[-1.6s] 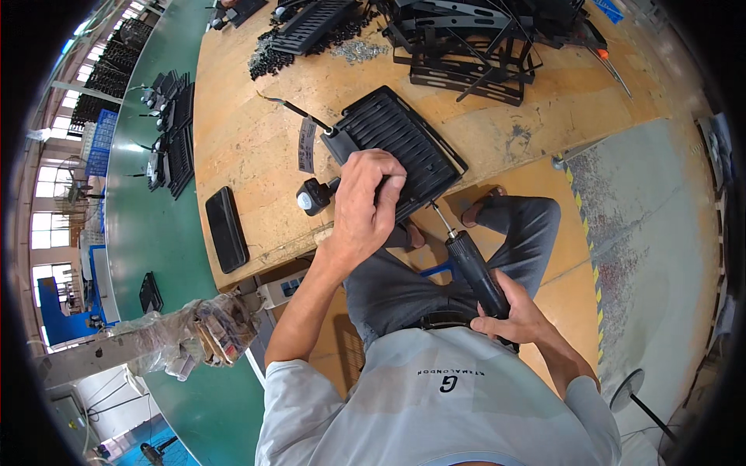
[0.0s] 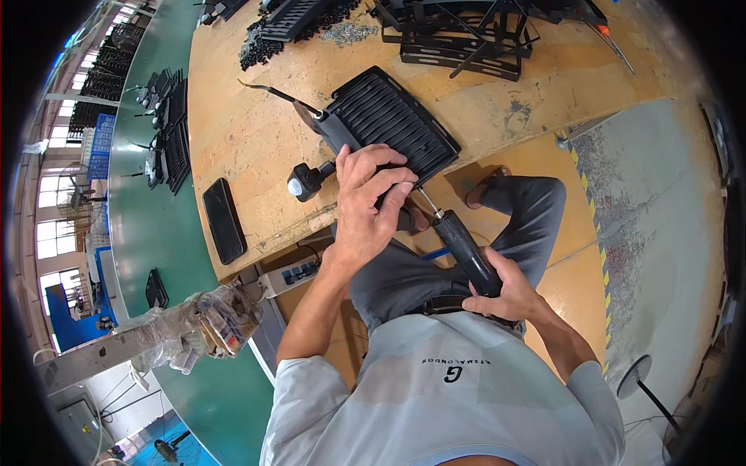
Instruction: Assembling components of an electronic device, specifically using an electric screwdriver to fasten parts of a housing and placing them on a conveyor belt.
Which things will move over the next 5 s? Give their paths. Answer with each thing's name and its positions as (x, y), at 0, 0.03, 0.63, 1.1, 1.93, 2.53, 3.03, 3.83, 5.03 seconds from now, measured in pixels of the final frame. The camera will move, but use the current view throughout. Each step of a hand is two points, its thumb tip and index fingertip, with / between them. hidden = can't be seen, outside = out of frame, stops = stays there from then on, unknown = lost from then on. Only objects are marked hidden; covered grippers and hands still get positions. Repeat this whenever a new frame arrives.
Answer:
black electric screwdriver: (467, 254) (467, 254) (468, 250) (471, 254) (468, 266) (470, 265) (470, 263) (506, 255) (398, 274)
black floodlight with sensor: (387, 126) (387, 126) (387, 131) (392, 129) (397, 129) (399, 126) (399, 127) (419, 132) (273, 387)
left hand: (406, 186)/(409, 179) (405, 186)/(408, 179) (390, 208)/(413, 165) (397, 204)/(415, 157) (401, 209)/(421, 162) (412, 200)/(422, 161) (408, 200)/(421, 163) (419, 215)/(418, 187) (276, 387)/(263, 387)
right hand: (463, 307)/(466, 267) (461, 307)/(464, 268) (466, 300)/(469, 262) (465, 306)/(470, 263) (457, 315)/(467, 284) (455, 318)/(471, 287) (456, 316)/(470, 285) (504, 296)/(511, 265) (419, 291)/(407, 271)

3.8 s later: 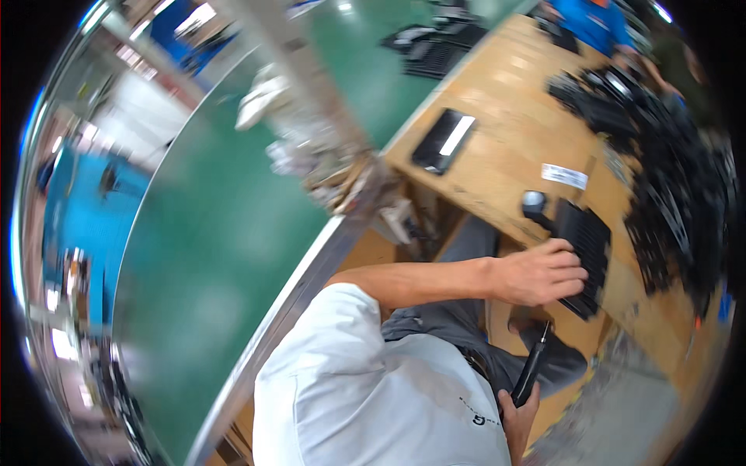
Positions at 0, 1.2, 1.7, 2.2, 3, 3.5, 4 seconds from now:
black electric screwdriver: (529, 373) (460, 308) (439, 302) (441, 311) (478, 328) (500, 288) (470, 274)
black floodlight with sensor: (580, 254) (239, 274) hidden hidden hidden hidden hidden
black floodlight with sensor: (278, 94) (278, 94) (278, 94) (278, 94) (276, 95) (259, 170) (149, 415)
left hand: (557, 296)/(579, 283) (280, 265)/(269, 253) (210, 379)/(187, 377) (231, 310)/(224, 303) (303, 103)/(290, 92) (309, 165)/(294, 158) (187, 409)/(166, 407)
right hand: (501, 394)/(522, 381) (460, 332)/(462, 312) (445, 326)/(445, 301) (445, 338)/(449, 318) (466, 351)/(477, 324) (510, 336)/(518, 320) (469, 301)/(475, 291)

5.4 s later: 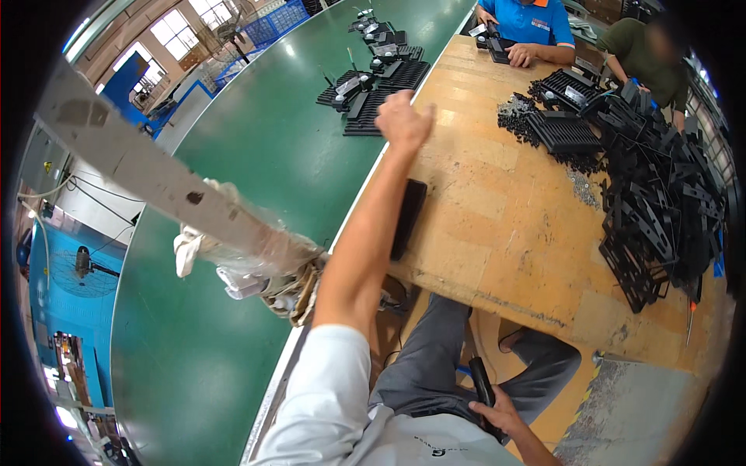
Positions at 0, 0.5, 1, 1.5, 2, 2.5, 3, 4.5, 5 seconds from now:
black electric screwdriver: (483, 384) (495, 384) (489, 381) (506, 386) (510, 384) (509, 383) (516, 381) stops
black floodlight with sensor: (368, 114) (373, 113) (388, 89) (528, 239) (550, 253) stops
black metal mounting bracket: hidden hidden hidden hidden hidden hidden (665, 203) (571, 271) (581, 268)
left hand: (431, 106)/(408, 95) (360, 115)/(342, 119) (372, 89)/(352, 93) (510, 230)/(493, 225) (636, 277)/(642, 272) (659, 217)/(666, 225) (663, 192)/(674, 196) (569, 278)/(570, 269) (551, 161)/(551, 160)
right hand: (469, 405)/(481, 395) (483, 402)/(491, 395) (475, 399)/(486, 391) (489, 403)/(498, 398) (494, 399)/(500, 390) (494, 392)/(498, 385) (501, 390)/(505, 382) (500, 391)/(505, 390) (503, 390)/(507, 389)

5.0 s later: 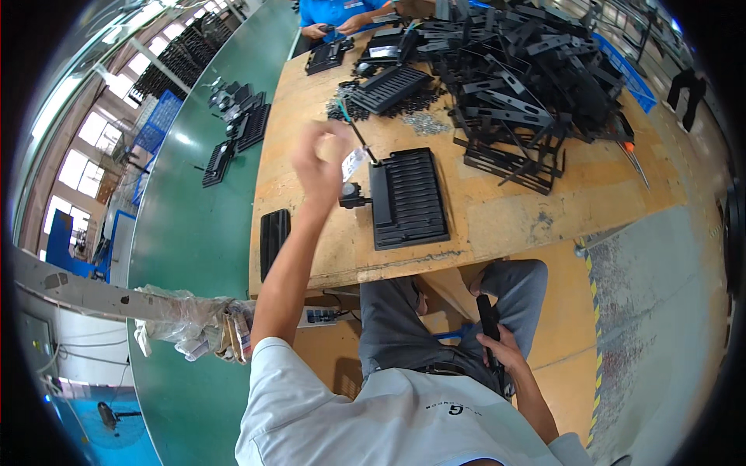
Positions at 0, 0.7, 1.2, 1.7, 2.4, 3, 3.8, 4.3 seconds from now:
black electric screwdriver: (490, 324) (489, 324) (492, 338) (465, 316) (461, 329) (462, 327) (474, 315) (481, 319)
small black screw: hidden hidden hidden (430, 243) (422, 269) (438, 260) (456, 245) (466, 248)
left hand: (342, 133)/(341, 131) (347, 126)/(346, 125) (311, 166)/(323, 169) (416, 241)/(422, 235) (422, 267)/(423, 263) (437, 269)/(446, 260) (400, 238)/(404, 217) (416, 135)/(417, 129)
right hand: (478, 336)/(484, 333) (477, 337)/(484, 334) (483, 368)/(489, 344) (449, 364)/(463, 326) (481, 368)/(450, 349) (445, 369)/(459, 328) (459, 355)/(469, 323) (464, 357)/(474, 324)

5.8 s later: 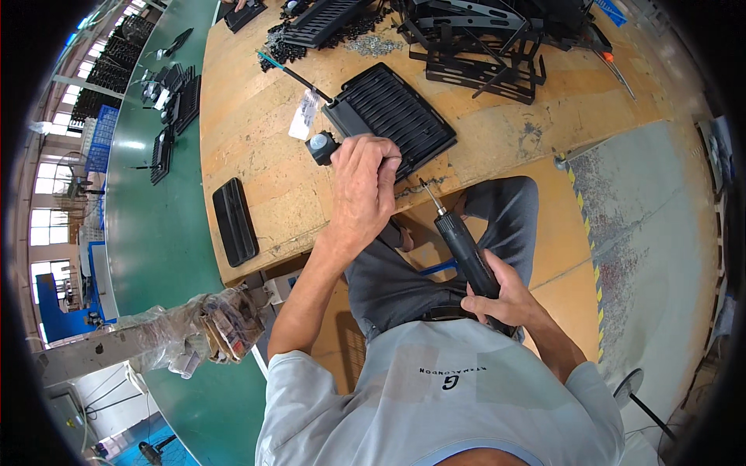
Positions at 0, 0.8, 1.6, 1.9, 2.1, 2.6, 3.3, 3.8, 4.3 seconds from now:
black electric screwdriver: (467, 254) (462, 239) (459, 236) (458, 236) (458, 236) (464, 241) (456, 239) stops
small black screw: (422, 182) (417, 171) (412, 165) hidden hidden hidden hidden hidden hidden
left hand: (389, 159)/(392, 153) (402, 161)/(402, 152) (402, 160)/(404, 155) (404, 165)/(406, 158) (408, 167)/(407, 161) (407, 169)/(405, 166) (408, 173)/(406, 166) (409, 173)/(407, 167) (390, 180)/(400, 158)
right hand: (462, 304)/(463, 268) (459, 288)/(461, 255) (455, 285)/(456, 248) (453, 285)/(447, 241) (452, 286)/(447, 244) (484, 278)/(450, 257) (451, 288)/(452, 257) (449, 288)/(451, 257) (450, 287)/(447, 247)

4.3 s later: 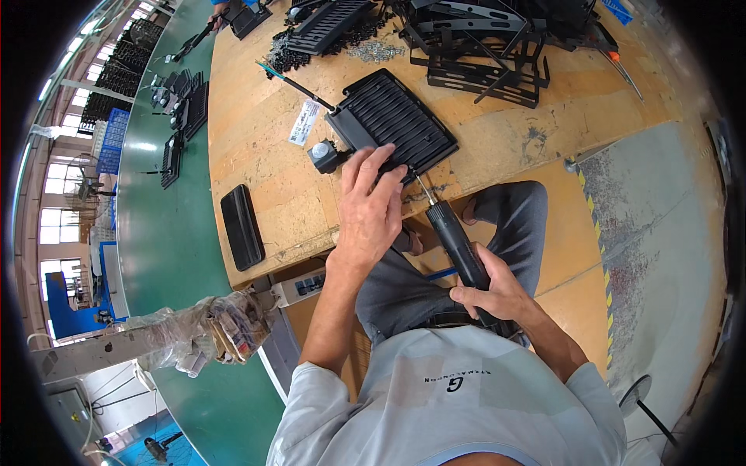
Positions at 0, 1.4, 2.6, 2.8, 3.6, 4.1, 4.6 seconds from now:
black electric screwdriver: (458, 246) (466, 246) (478, 274) (474, 277) (462, 277) (471, 271) (471, 269)
black floodlight with sensor: (390, 123) (397, 129) (351, 141) (371, 164) (405, 137) (392, 147) (392, 147)
black metal mounting bracket: (425, 106) (431, 106) (367, 166) (382, 199) (374, 162) (355, 164) (355, 164)
left hand: (392, 186)/(401, 165) (395, 191)/(408, 171) (361, 179)/(312, 128) (346, 217)/(364, 158) (369, 158)/(379, 109) (283, 74)/(281, 68) (302, 68)/(300, 65)
right hand: (451, 294)/(450, 254) (459, 293)/(460, 257) (470, 316)/(482, 295) (466, 320)/(476, 296) (458, 317)/(468, 289) (465, 310)/(476, 283) (462, 307)/(479, 277)

